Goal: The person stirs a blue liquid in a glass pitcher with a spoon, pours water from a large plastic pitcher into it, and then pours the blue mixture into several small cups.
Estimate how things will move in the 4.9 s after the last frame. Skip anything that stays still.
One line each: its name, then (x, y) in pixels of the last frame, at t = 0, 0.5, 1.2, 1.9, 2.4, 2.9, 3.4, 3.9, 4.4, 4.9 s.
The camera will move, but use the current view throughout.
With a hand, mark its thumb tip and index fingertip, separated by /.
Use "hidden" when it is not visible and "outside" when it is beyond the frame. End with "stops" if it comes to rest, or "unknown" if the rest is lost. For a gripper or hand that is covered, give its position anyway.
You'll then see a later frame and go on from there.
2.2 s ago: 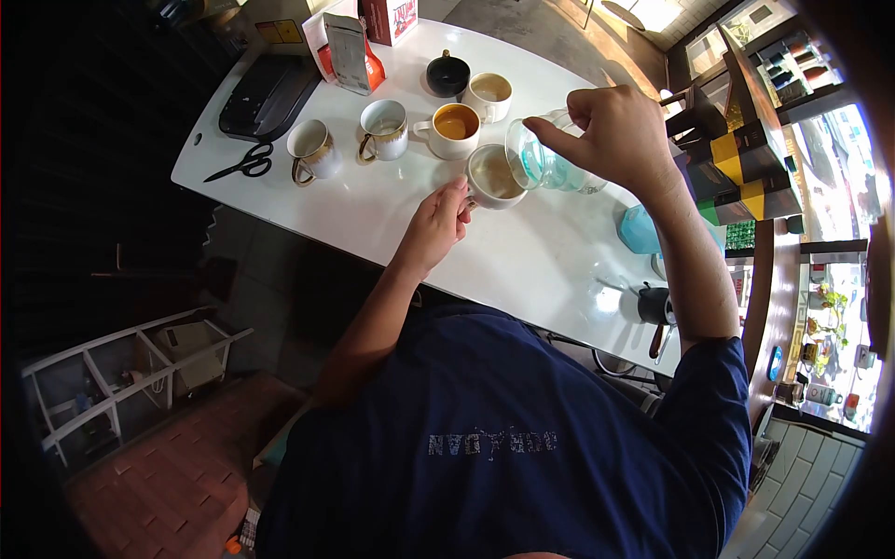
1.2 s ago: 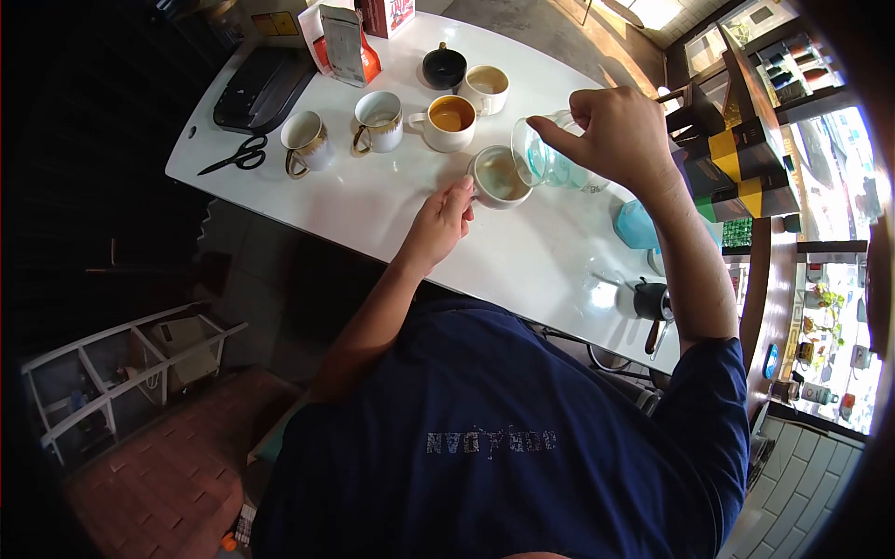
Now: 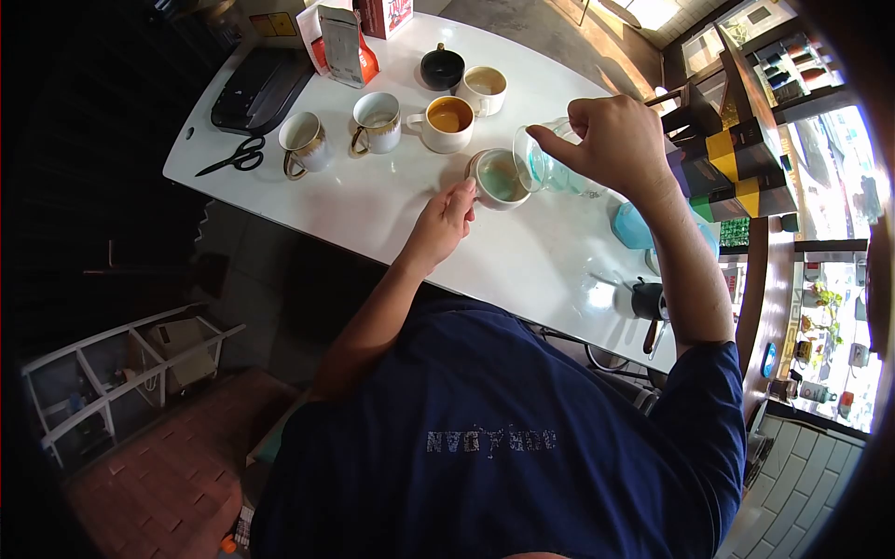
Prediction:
clear glass pitcher: (562, 159) (564, 162) (562, 163) (560, 165) (563, 164) (565, 162) (561, 164) (571, 172) (592, 181) (601, 189)
wide white cup: (502, 180) (502, 180) (500, 178) (502, 182) (507, 184) (508, 183) (509, 186) (522, 191) (542, 198) (551, 199)
left hand: (470, 177)/(473, 206) (470, 179)/(473, 208) (468, 177)/(471, 206) (472, 181)/(471, 209) (475, 182)/(476, 210) (478, 181)/(478, 210) (479, 186)/(480, 214) (490, 190)/(489, 216) (510, 195)/(510, 219) (522, 196)/(518, 221)

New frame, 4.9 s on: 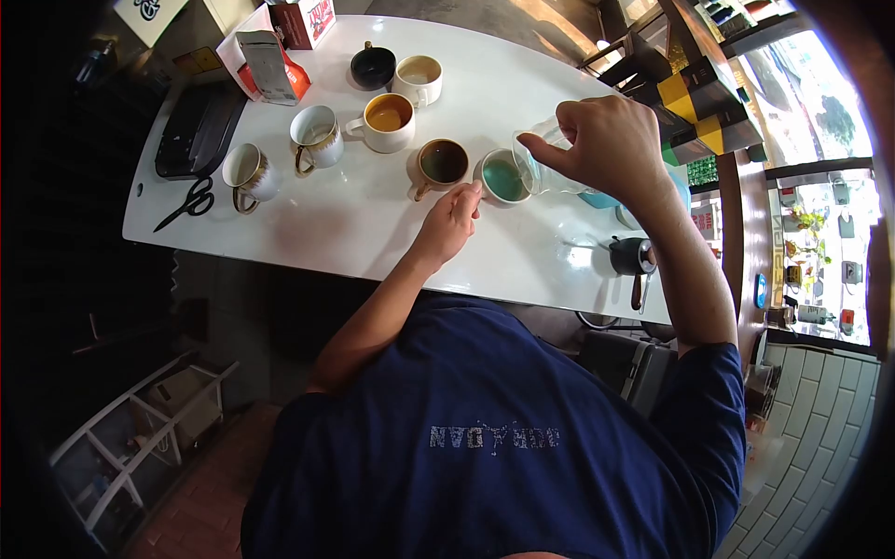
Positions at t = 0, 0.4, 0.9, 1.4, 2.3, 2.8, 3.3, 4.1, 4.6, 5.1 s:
clear glass pitcher: (555, 159) (559, 159) (569, 133) (495, 132) (459, 135) (446, 131) (444, 133) (457, 121) (510, 146) (550, 192)
wide white cup: (506, 177) (512, 179) (472, 174) (379, 203) (347, 218) (335, 223) (335, 220) (356, 206) (372, 194) (417, 178)
left hand: (476, 181)/(478, 207) (482, 181)/(482, 208) (436, 183)/(442, 211) (344, 223)/(361, 242) (316, 241)/(336, 256) (307, 243)/(321, 268) (306, 237)/(320, 264) (324, 222)/(334, 249) (333, 210)/(350, 235) (371, 189)/(378, 220)
right hand: (531, 140)/(580, 137) (539, 141)/(580, 133) (564, 89)/(616, 106) (467, 108)/(517, 104) (424, 140)/(458, 121) (416, 139)/(445, 117) (412, 138)/(448, 117) (429, 129)/(463, 113) (509, 114)/(555, 141) (579, 200)/(565, 226)

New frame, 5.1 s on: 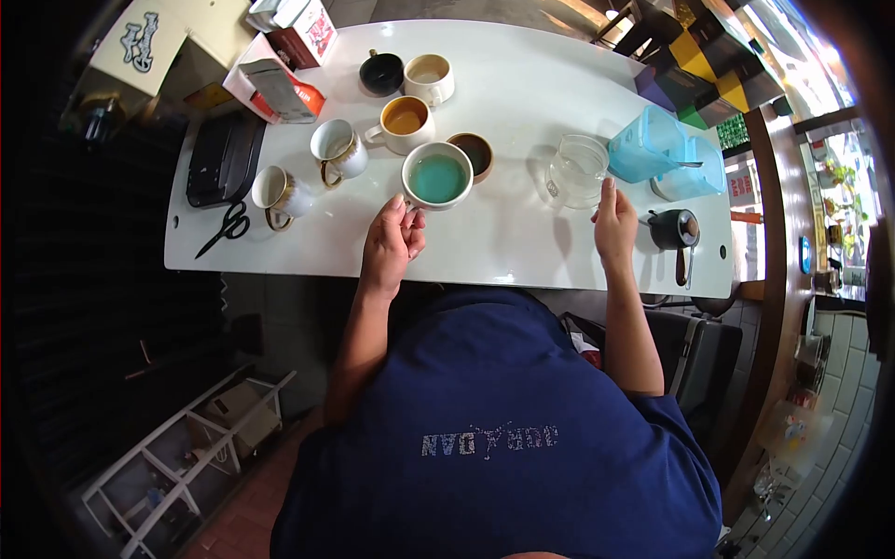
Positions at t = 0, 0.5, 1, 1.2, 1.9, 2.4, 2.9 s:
clear glass pitcher: (578, 172) (585, 167) (589, 154) stops
wide white cup: (438, 176) (462, 174) (455, 178) (442, 182) (394, 200) (410, 189) (418, 179)
brown cup with dark interior: (473, 154) (473, 154) (473, 154) (473, 154) (464, 161) (475, 149) (483, 139)
left hand: (395, 194)/(406, 223) (418, 187)/(439, 204) (413, 192)/(432, 216) (401, 199)/(428, 214) (366, 221)/(379, 243) (382, 207)/(392, 229) (391, 193)/(401, 215)
right hand: (608, 177)/(598, 206) (610, 182)/(596, 207) (610, 171)/(591, 188) (610, 182)/(612, 185) (463, 181)/(473, 122) (477, 172)/(477, 115) (487, 163)/(483, 107)

